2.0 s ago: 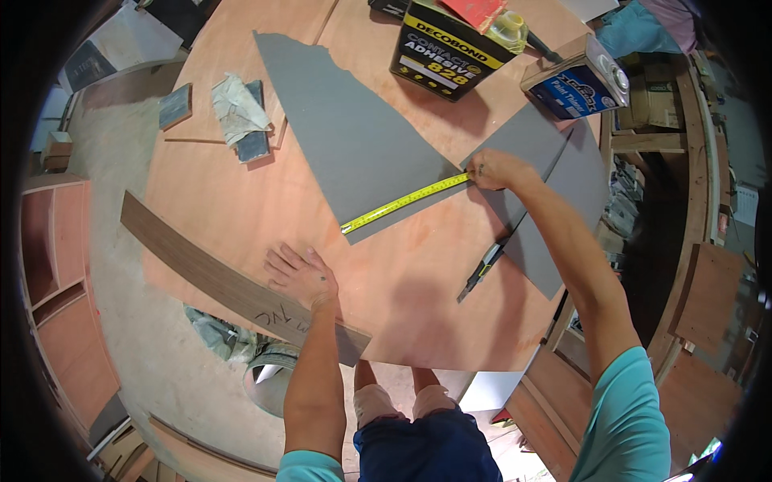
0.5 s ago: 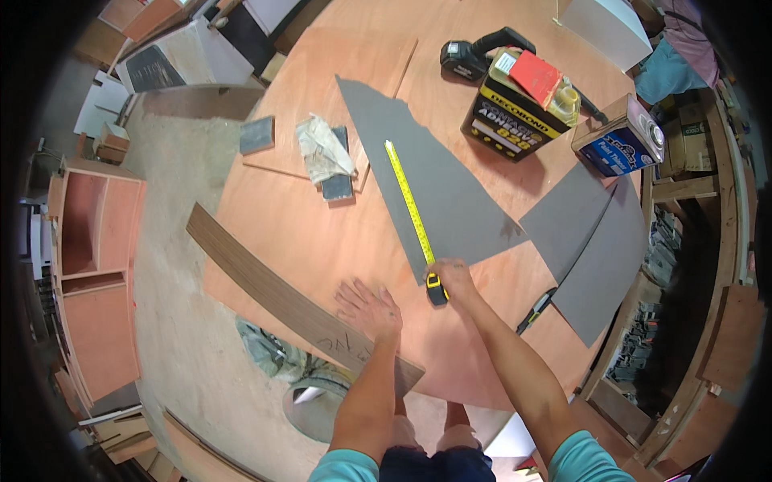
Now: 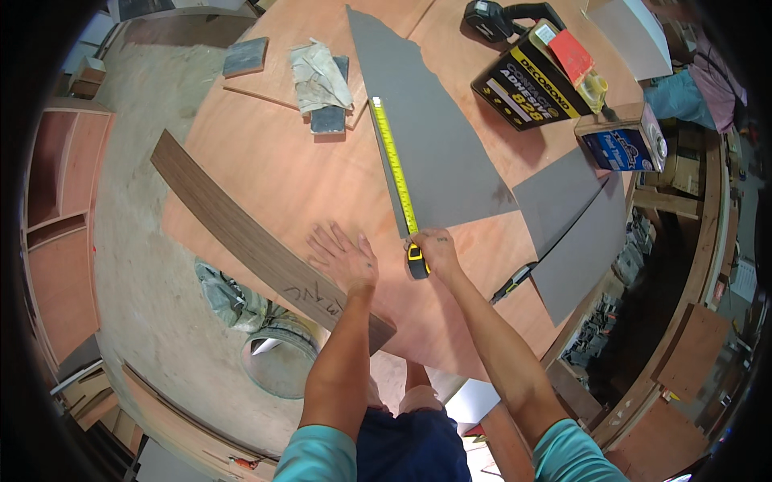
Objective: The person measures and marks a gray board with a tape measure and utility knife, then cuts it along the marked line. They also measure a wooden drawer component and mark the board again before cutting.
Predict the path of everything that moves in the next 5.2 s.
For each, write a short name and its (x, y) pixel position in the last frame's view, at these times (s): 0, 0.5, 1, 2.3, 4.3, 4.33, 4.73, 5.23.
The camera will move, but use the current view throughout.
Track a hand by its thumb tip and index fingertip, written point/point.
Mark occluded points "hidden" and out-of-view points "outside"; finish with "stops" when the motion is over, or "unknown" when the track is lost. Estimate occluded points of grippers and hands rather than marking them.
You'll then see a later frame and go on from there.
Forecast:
triangular gray laminate board: (432, 142) (432, 142) (432, 142) (473, 357) (459, 353) (450, 351) (372, 322) (394, 295)
yellow and black tape measure: (417, 260) (405, 259) (401, 257) (492, 440) (461, 388) (457, 388) (401, 381) (414, 401)
right hand: (413, 236)/(410, 244) (409, 237)/(408, 242) (411, 234)/(404, 237) (500, 427)/(491, 429) (473, 378)/(470, 379) (468, 378)/(465, 379) (412, 365)/(412, 363) (420, 386)/(412, 384)

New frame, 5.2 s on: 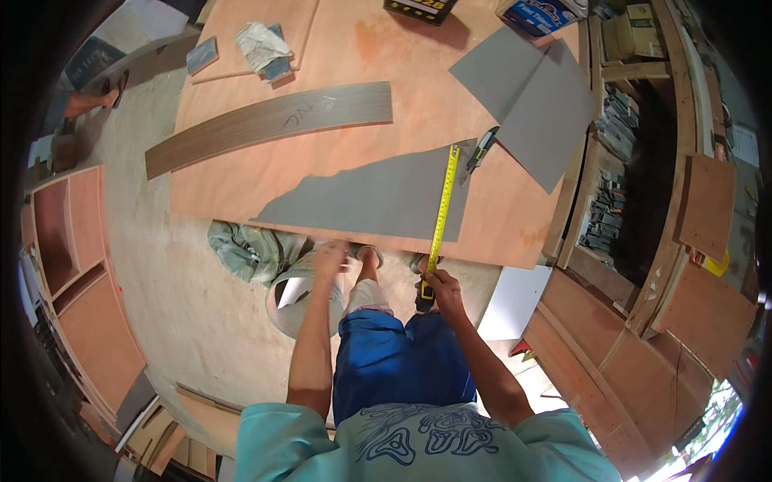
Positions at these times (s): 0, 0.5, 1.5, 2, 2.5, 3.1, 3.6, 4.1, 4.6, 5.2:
yellow and black tape measure: (426, 294) (385, 293) (365, 271) (374, 269) (369, 269) (360, 281) (323, 266) (524, 177) hidden hidden
black utility knife: (480, 152) (480, 152) (480, 152) (478, 150) (477, 150) (495, 285) (496, 363) hidden hidden (562, 351)
left hand: (348, 239)/(353, 248) (394, 282)/(393, 266) (369, 252)/(374, 254) (376, 251)/(379, 251) (371, 249)/(376, 253) (366, 261)/(368, 265) (347, 260)/(345, 262) (546, 203)/(532, 200) unknown
right hand: (427, 275)/(420, 277) (392, 272)/(388, 271) (374, 213)/(377, 217) (475, 160)/(464, 146) (483, 158)/(475, 154) (449, 230)/(444, 224) (492, 347)/(493, 343) (452, 368)/(450, 364) (453, 345)/(437, 348) (565, 333)/(557, 332)

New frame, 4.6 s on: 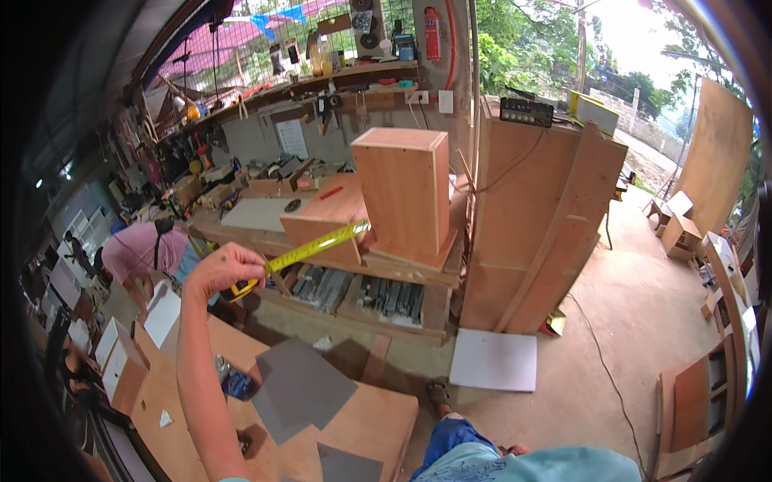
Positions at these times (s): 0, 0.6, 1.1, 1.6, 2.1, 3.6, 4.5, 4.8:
yellow and black tape measure: (241, 287) (325, 153) (359, 166) (410, 184) (416, 188) (378, 449) outside outside
black utility knife: hidden (500, 342) (500, 347) (500, 352) (496, 361) (339, 403) (356, 479) outside
left hand: (267, 275)/(270, 280) (346, 150)/(345, 155) (381, 155)/(380, 162) (421, 167)/(420, 175) (425, 164)/(427, 174) (349, 421)/(366, 424) outside outside
right hand: (502, 444)/(509, 453) (489, 342)/(490, 348) (498, 394)/(504, 406) (493, 352)/(495, 358) (489, 365)/(491, 371) (323, 378)/(336, 382) (365, 475)/(367, 470) outside/(346, 481)

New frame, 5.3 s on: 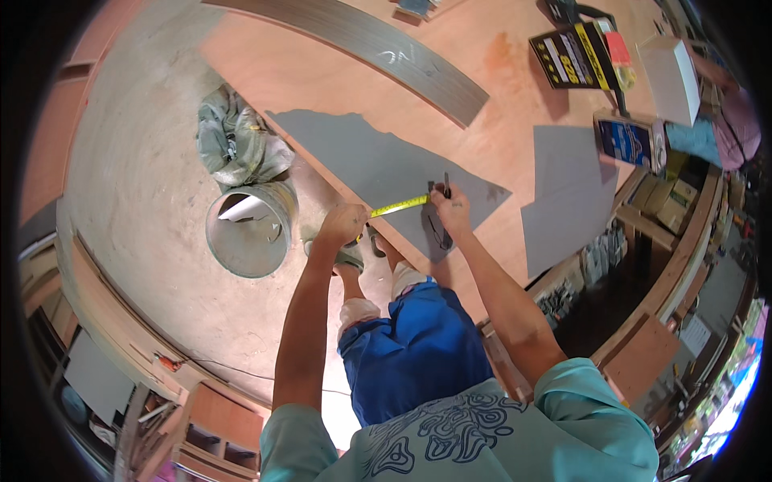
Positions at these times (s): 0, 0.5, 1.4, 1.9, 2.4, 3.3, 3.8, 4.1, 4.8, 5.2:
yellow and black tape measure: (355, 237) (378, 218) (379, 217) (373, 214) (368, 215) (301, 166) (315, 175) (305, 170) stops
black utility knife: (448, 207) (447, 269) (441, 275) (440, 268) (442, 268) (433, 246) (424, 255) (415, 259) stops
left hand: (368, 214)/(361, 220) (389, 216)/(388, 218) (394, 216)/(391, 217) (391, 211)/(388, 210) (393, 211)/(387, 211) (330, 165)/(323, 166) (341, 174)/(335, 171) (334, 168)/(328, 166) stops
right hand: (433, 194)/(436, 195) (442, 256)/(442, 257) (445, 256)/(441, 259) (440, 247)/(438, 253) (439, 247)/(439, 252) (430, 233)/(434, 236) (425, 240)/(427, 243) (418, 242)/(420, 244) stops

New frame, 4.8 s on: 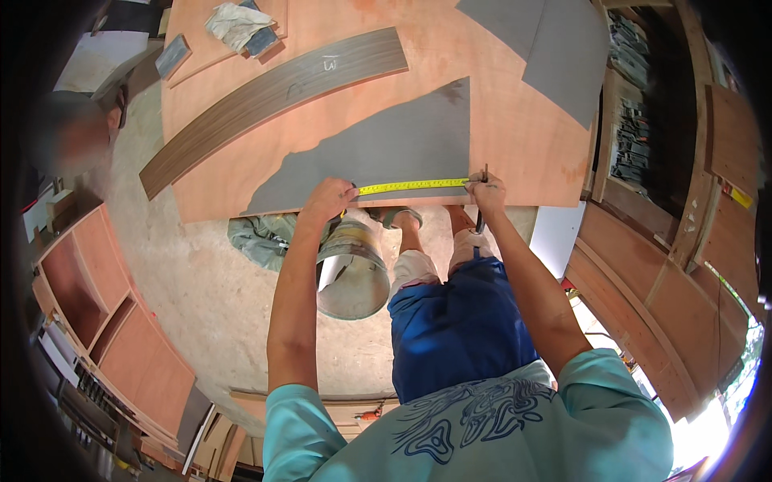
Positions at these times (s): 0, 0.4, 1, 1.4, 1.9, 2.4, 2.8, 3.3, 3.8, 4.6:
yellow and black tape measure: (339, 210) (336, 211) (332, 213) (305, 214) (318, 196) (322, 197) (325, 197) (328, 197) (330, 194) (401, 246)
black utility knife: (484, 199) (480, 197) (484, 185) (484, 181) (484, 182) (482, 181) (480, 180) (476, 178) (473, 176) hidden
left hand: (355, 192)/(350, 194) (352, 193)/(347, 195) (349, 196)/(345, 199) (324, 196)/(319, 199) (339, 193)/(319, 202) (345, 194)/(320, 202) (348, 194)/(321, 204) (351, 195)/(321, 206) (351, 192)/(323, 203) (441, 229)/(423, 218)
right hand: (470, 183)/(470, 181) (468, 183)/(471, 178) (468, 181)/(473, 178) (469, 181)/(473, 179) (470, 179)/(473, 177) (469, 180)/(472, 178) (467, 180)/(471, 177) (465, 181)/(468, 174) (462, 180)/(467, 176) (529, 258)/(529, 257)

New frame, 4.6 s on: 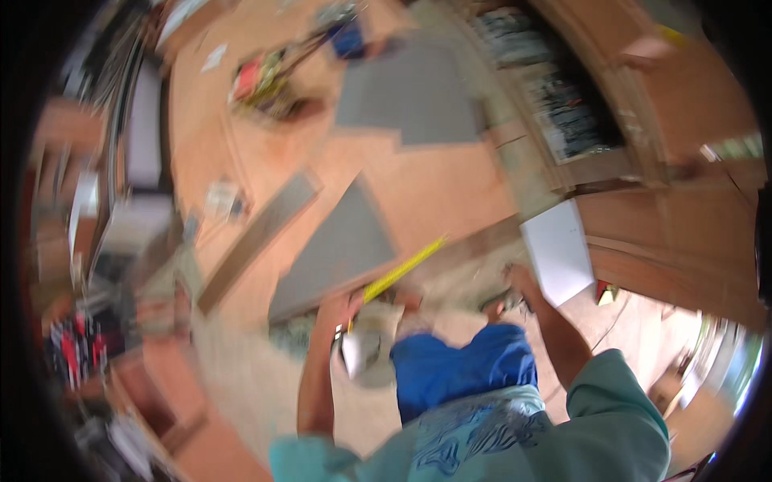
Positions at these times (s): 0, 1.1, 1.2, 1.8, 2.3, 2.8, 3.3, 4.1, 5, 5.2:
black utility knife: hidden (539, 350) (534, 350) (547, 345) (582, 332) (584, 320) (587, 306) (615, 291) hidden hidden
right hand: (503, 277)/(504, 276) (550, 329)/(544, 335) (546, 330)/(540, 336) (560, 325)/(555, 328) (591, 311)/(587, 314) (593, 309)/(591, 317) (598, 284)/(591, 289) (628, 267)/(622, 271) unknown

